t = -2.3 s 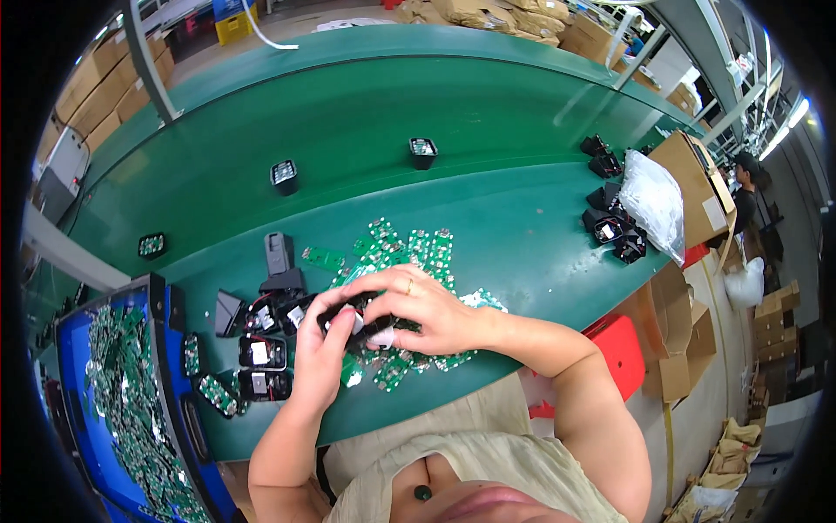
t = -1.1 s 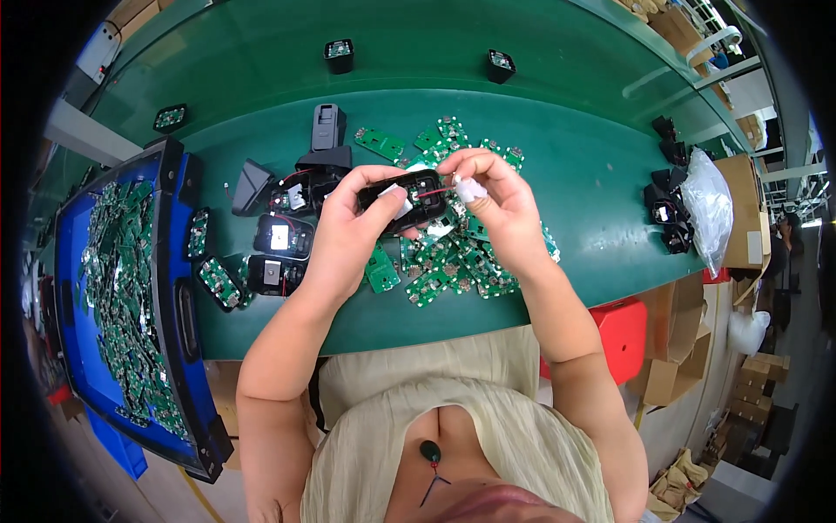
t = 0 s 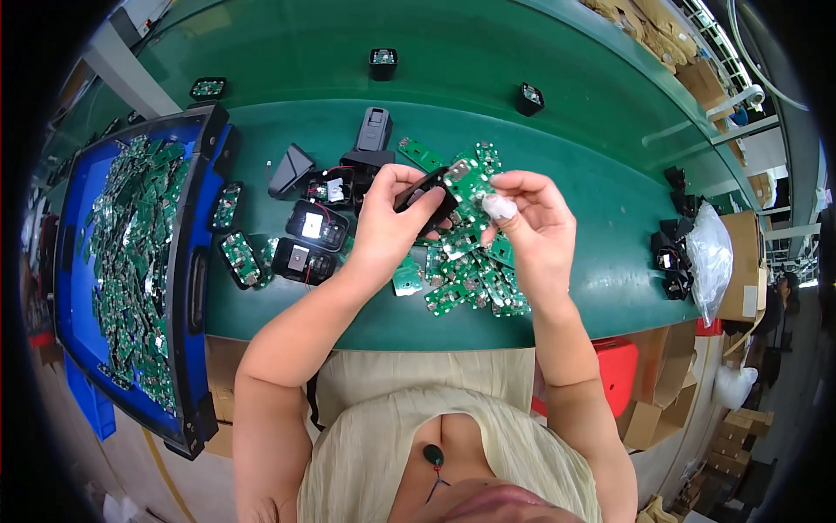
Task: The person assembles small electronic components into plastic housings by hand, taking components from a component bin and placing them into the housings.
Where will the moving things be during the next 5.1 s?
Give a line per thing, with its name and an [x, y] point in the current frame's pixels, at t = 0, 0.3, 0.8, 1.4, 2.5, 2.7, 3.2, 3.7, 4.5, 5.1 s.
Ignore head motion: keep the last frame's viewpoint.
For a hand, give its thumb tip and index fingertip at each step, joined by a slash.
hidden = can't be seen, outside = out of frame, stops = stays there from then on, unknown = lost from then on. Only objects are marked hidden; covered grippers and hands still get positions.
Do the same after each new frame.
green circuit board: [470, 191] [462, 185] [466, 180] [456, 186] [452, 202] [454, 204] [452, 195] [459, 195] [452, 187] [456, 195]
right hand: [498, 198]/[503, 175] [485, 190]/[486, 168] [489, 186]/[490, 164] [483, 185]/[484, 166] [470, 214]/[476, 197] [471, 203]/[479, 194] [468, 211]/[475, 202] [474, 215]/[477, 206] [477, 220]/[475, 201] [475, 227]/[468, 204]

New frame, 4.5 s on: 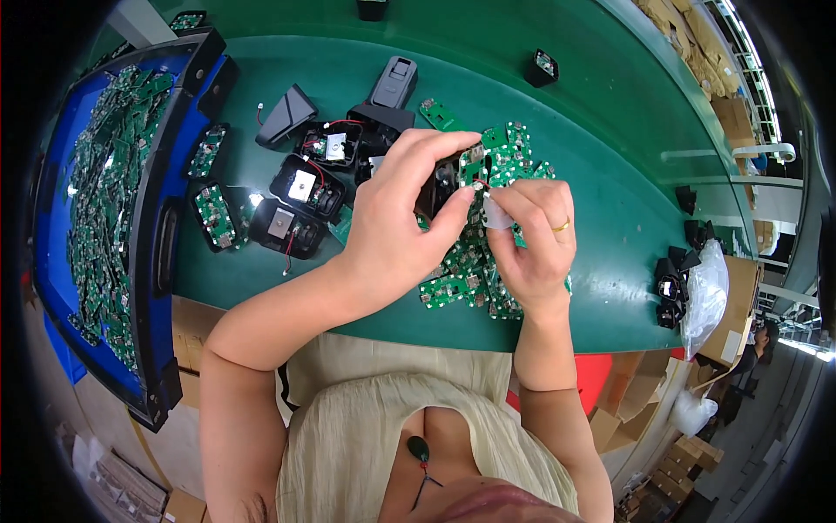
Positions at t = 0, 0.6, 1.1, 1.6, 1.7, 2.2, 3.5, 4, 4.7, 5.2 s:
black plastic housing: [441, 187] [449, 199] [443, 200] [447, 185] [447, 186] [448, 192] [460, 172] [465, 180] [482, 190] [465, 183]
green circuit board: [474, 170] [478, 180] [473, 179] [485, 172] [482, 172] [482, 175] [451, 208] [493, 192] [499, 184] [474, 175]
left hand: [464, 192]/[473, 137] [461, 195]/[485, 147] [462, 201]/[479, 152] [470, 186]/[475, 141] [466, 191]/[473, 149] [469, 196]/[477, 155] [467, 176]/[464, 153] [474, 184]/[473, 156] [481, 201]/[480, 160] [466, 184]/[464, 152]
right hand: [492, 211]/[498, 192] [488, 218]/[489, 194] [485, 220]/[485, 193] [507, 194]/[518, 149] [493, 193]/[494, 157] [490, 191]/[492, 168] [467, 221]/[472, 200] [498, 197]/[504, 191] [499, 205]/[497, 200] [461, 212]/[479, 150]

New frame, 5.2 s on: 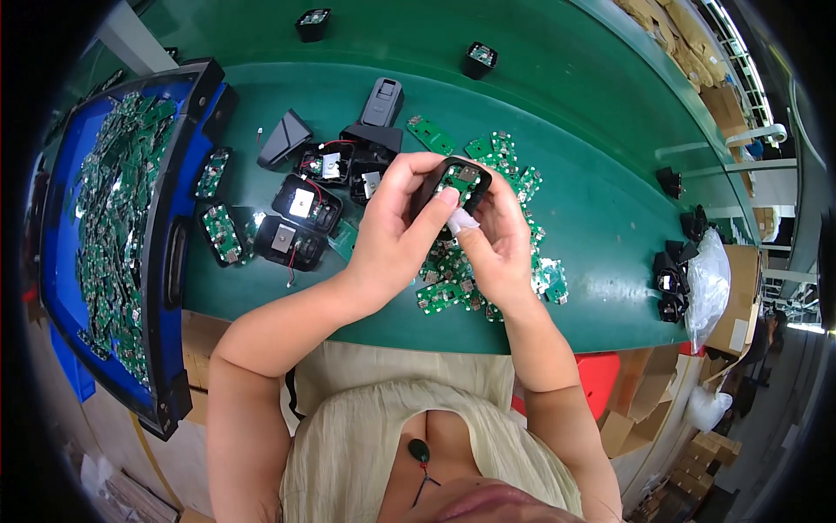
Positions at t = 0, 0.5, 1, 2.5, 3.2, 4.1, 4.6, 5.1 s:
black plastic housing: [452, 192] [553, 94] [531, 86] stops
green circuit board: [458, 184] [555, 93] [532, 82] stops
black plastic housing: [670, 182] [670, 182] [666, 173] [481, 213] [480, 208] [429, 181] [439, 176] [437, 176]
green circuit board: hidden hidden hidden hidden [506, 165] [497, 190] [454, 199] [452, 194]
left hand: [454, 194]/[450, 164] [444, 199]/[440, 140] [429, 211]/[433, 163] [436, 196]/[450, 161] [448, 182]/[463, 167] [426, 163]/[431, 152] [430, 168]/[433, 149] [429, 170]/[432, 151]
right hand: [452, 221]/[465, 161] [564, 97]/[573, 93] [649, 173]/[663, 177] [515, 254]/[538, 222] [538, 167]/[536, 139] [514, 221]/[525, 197] [481, 231]/[494, 211] [479, 225]/[490, 207]

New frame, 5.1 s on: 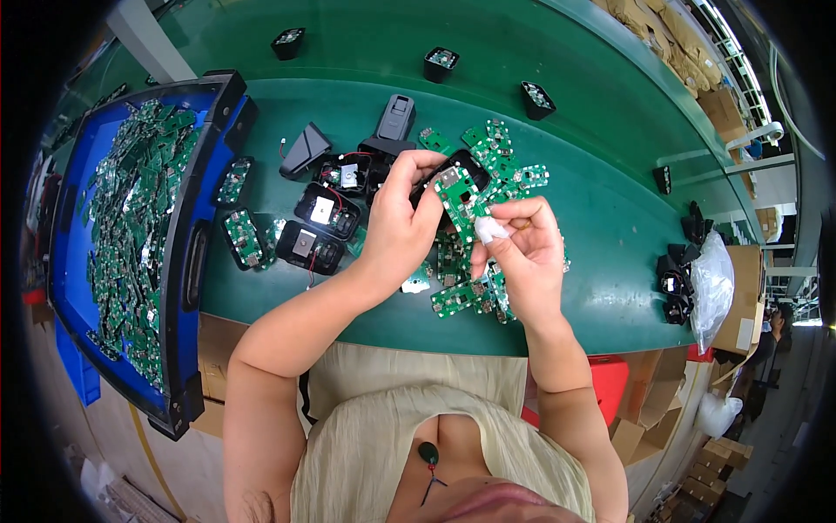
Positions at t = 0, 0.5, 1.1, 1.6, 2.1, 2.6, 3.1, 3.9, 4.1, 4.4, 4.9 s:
black plastic housing: [452, 179] [444, 208] [450, 210] [447, 214] [452, 205] [451, 206] [452, 210] [454, 197] [457, 195] [447, 218] [457, 199]
green circuit board: [462, 200] [476, 196] [484, 193] [482, 218] [488, 197] [484, 202] [482, 196] [486, 194] [487, 196] [491, 207] [484, 197]
left hand: [441, 178]/[443, 162] [472, 209]/[465, 181] [470, 210]/[486, 195] [474, 218]/[478, 206] [476, 219]/[480, 210] [472, 212]/[473, 175] [464, 213]/[476, 174] [467, 216]/[486, 190] [473, 219]/[484, 207] [484, 219]/[481, 218] [476, 217]/[475, 208]
right hand: [488, 228]/[497, 212] [489, 212]/[497, 192] [493, 226]/[498, 211] [493, 218]/[500, 208] [492, 222]/[500, 212] [501, 221]/[511, 210] [487, 229]/[500, 217] [502, 228]/[508, 210] [492, 233]/[493, 220] [503, 230]/[501, 213] [492, 227]/[497, 214]

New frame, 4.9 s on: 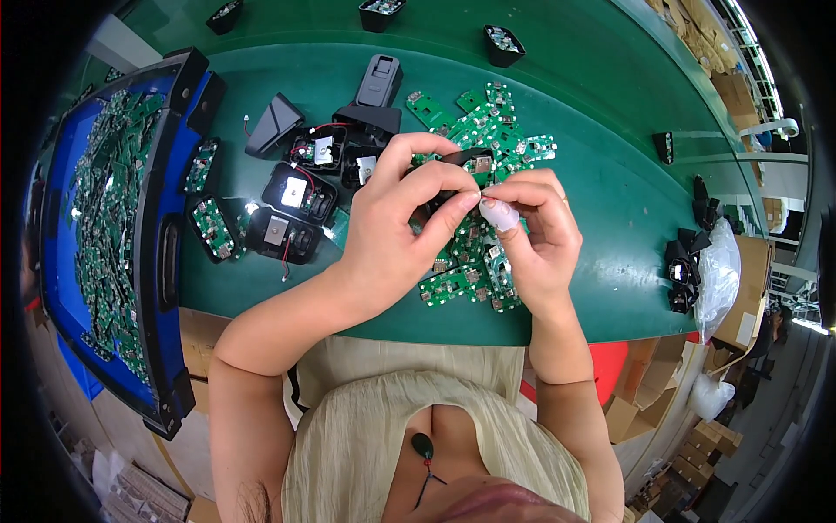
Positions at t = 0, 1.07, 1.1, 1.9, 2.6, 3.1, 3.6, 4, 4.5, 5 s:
black plastic housing: [447, 177] [443, 198] [443, 198] [433, 176] [446, 170] [455, 185] [444, 170] [460, 164] [466, 180] [423, 180]
green circuit board: [479, 174] [479, 186] [479, 186] [473, 167] [478, 155] [447, 225] [452, 212] [475, 192] [480, 173] [428, 175]
left hand: [469, 198]/[468, 188] [457, 202]/[471, 157] [457, 202]/[471, 157] [454, 185]/[459, 138] [467, 187]/[469, 134] [464, 195]/[465, 173] [448, 171]/[454, 155] [446, 167]/[463, 153] [460, 186]/[463, 151] [438, 184]/[440, 149]
right hand: [489, 208]/[495, 194] [494, 216]/[497, 204] [494, 217]/[497, 204] [480, 210]/[518, 153] [488, 170]/[502, 144] [471, 240]/[498, 204] [470, 238]/[467, 212] [484, 216]/[487, 199] [487, 199]/[489, 188] [452, 214]/[466, 163]

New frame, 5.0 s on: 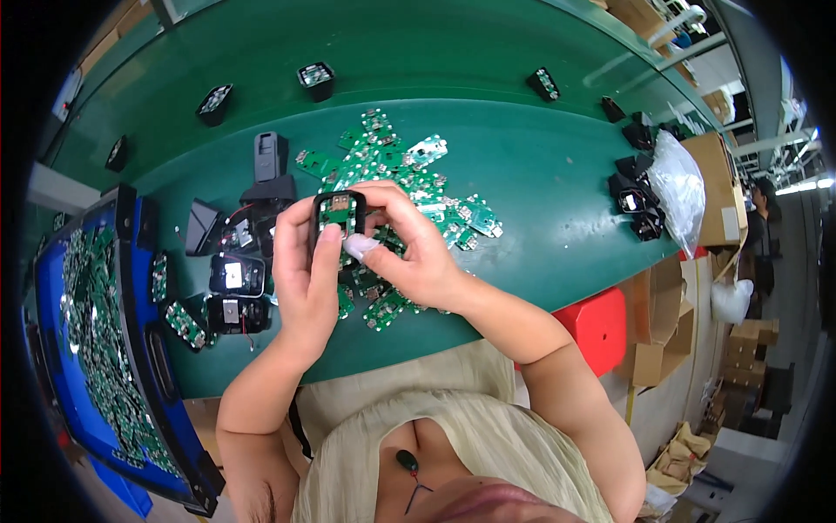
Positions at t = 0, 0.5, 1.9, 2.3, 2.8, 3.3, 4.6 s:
black plastic housing: [337, 225] [324, 233] [270, 97] stops
green circuit board: [338, 220] [323, 227] [270, 89] stops
black plastic housing: [611, 109] [611, 109] [608, 108] [440, 154] [346, 251] [317, 205] [319, 221]
left hand: [333, 227]/[325, 197] [324, 239]/[317, 207] [335, 266]/[320, 209] [350, 255]/[348, 202] [356, 223]/[346, 187] [329, 205]/[323, 173] [330, 201]/[333, 184]
right hand: [358, 247]/[350, 199] [344, 257]/[338, 202] [599, 108]/[626, 108] [439, 194]/[460, 125] [368, 241]/[360, 204] [447, 142]/[417, 115] [390, 187]/[384, 177]

